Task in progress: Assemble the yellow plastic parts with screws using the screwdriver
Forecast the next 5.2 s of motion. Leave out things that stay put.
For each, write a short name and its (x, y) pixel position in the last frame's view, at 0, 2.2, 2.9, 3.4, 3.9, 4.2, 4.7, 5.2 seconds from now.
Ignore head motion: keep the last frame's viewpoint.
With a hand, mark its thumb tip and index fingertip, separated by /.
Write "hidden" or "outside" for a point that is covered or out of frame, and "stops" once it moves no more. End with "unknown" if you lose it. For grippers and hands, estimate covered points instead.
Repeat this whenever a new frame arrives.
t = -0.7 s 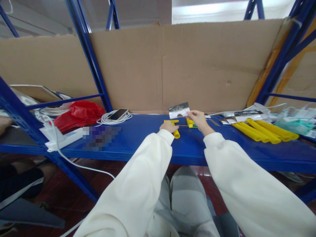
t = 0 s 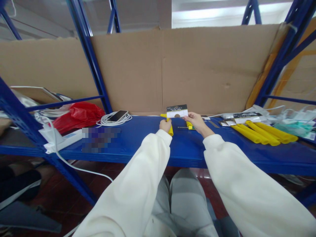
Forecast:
black and white packaging card: (177, 111) (174, 117) (177, 116) (177, 113) (177, 115) (176, 117) (179, 118) (182, 115)
assembled yellow scraper: (169, 127) (179, 127) (184, 130) (188, 132) (191, 132) (192, 133) (192, 134) (193, 132)
left hand: (171, 118)/(170, 120) (173, 115)/(175, 114) unknown
right hand: (180, 116)/(183, 116) (179, 119)/(184, 120) (181, 118)/(184, 118) (183, 117)/(186, 118) (183, 116)/(186, 117) (184, 118)/(186, 117) (185, 118)/(187, 116) (189, 114)/(191, 113)

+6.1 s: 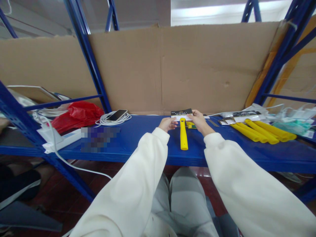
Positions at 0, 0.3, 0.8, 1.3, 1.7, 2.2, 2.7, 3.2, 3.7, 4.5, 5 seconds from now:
black and white packaging card: (182, 115) (182, 115) (182, 115) (181, 117) (175, 118) (173, 118) (172, 117) (210, 105) (238, 117) (236, 119) (236, 119)
assembled yellow scraper: (184, 133) (182, 133) (181, 134) (183, 136) (184, 133) (186, 134) (189, 132) (227, 123) (251, 131) stops
left hand: (178, 118)/(177, 118) (178, 117)/(176, 118) (176, 116)/(175, 118) (175, 117)/(173, 119) (172, 116)/(169, 119) (171, 116)/(168, 118) (167, 113)/(166, 116) (169, 114)/(170, 115) (170, 116)/(169, 116) stops
right hand: (184, 114)/(189, 113) (185, 115)/(189, 112) (186, 117)/(188, 109) (185, 117)/(185, 111) (188, 115)/(189, 113) (176, 126)/(176, 120) (178, 127)/(172, 122) (214, 117)/(208, 112) (245, 124)/(237, 122) (191, 125)/(189, 124) (192, 129)/(191, 127)

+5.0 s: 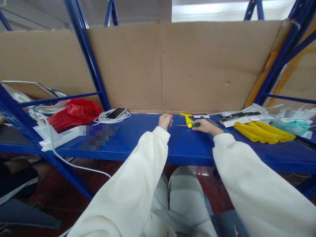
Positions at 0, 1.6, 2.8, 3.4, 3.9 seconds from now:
green and yellow screwdriver: (195, 125) (179, 128) hidden (162, 123) (162, 123)
yellow T-shaped scraper handle: (188, 120) (188, 120) (186, 122) (183, 122) (183, 124)
left hand: (172, 116)/(171, 117) (177, 121)/(171, 121) (170, 126)/(172, 122) (181, 128)/(181, 124) (179, 124)/(177, 127)
right hand: (192, 128)/(191, 126) (189, 126)/(185, 123) (187, 128)/(181, 125) (196, 124)/(190, 124) (200, 124)/(194, 123)

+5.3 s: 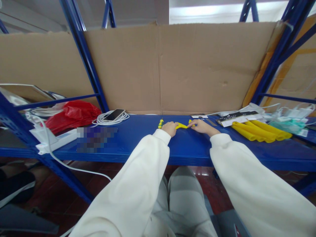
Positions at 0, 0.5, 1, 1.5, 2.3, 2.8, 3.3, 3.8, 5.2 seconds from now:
metal scraper blade: (211, 122) (210, 122) (210, 122) (209, 122) (206, 117) (187, 118) stops
left hand: (176, 129)/(177, 125) (175, 130)/(179, 125) (178, 131)/(181, 126) (177, 131)/(182, 127) (178, 131)/(182, 126) (177, 127)/(180, 121) (176, 126)/(179, 119) (176, 126)/(179, 117) (178, 127)/(182, 120)
right hand: (192, 126)/(186, 128) (196, 124)/(192, 124) (208, 122)/(215, 123) (205, 118)/(215, 122) (207, 123)/(207, 123) (191, 124)/(195, 124) (188, 126)/(194, 126) (188, 125)/(192, 126) (186, 122)/(191, 125)

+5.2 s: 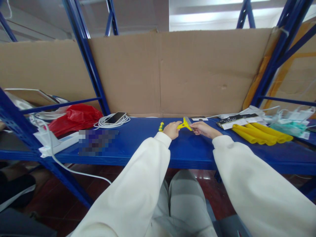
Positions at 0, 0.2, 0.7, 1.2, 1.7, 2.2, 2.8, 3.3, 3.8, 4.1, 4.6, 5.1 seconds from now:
small yellow clamp plate: hidden hidden hidden hidden hidden (191, 125) (192, 124) (192, 120) (194, 117) (192, 121) (189, 119) (187, 121)
metal scraper blade: (188, 122) (187, 124) (186, 125) stops
right hand: (186, 125)/(192, 127) (184, 126)/(190, 129) (183, 130)/(187, 131) (183, 120)/(185, 122) (183, 120)/(185, 123) (192, 127)/(192, 127) (195, 125)/(193, 125) (194, 121)/(192, 121) (194, 114)/(192, 116) (192, 120)/(191, 120) (189, 119)/(189, 119) (186, 121)/(188, 121)

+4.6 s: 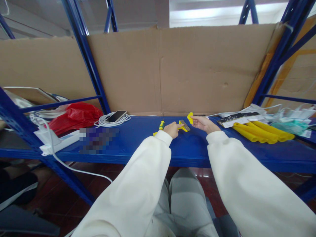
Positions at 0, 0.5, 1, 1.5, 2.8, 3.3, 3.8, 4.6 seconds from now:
small yellow clamp plate: (190, 118) (187, 120) (184, 124) (184, 124) (187, 128) stops
metal scraper blade: (185, 125) (186, 126) hidden hidden (189, 128) (190, 128) (190, 129) (191, 131)
left hand: (177, 130)/(183, 125) (177, 130)/(182, 121) (177, 131)/(179, 118) (178, 131)/(179, 118) (180, 132)/(186, 127) stops
right hand: (189, 117)/(190, 118) (187, 119)/(189, 120) (180, 121)/(186, 124) (181, 123)/(185, 125) (204, 121)/(202, 120) (204, 121)/(202, 119) (199, 125)/(199, 125) (186, 125)/(186, 126)

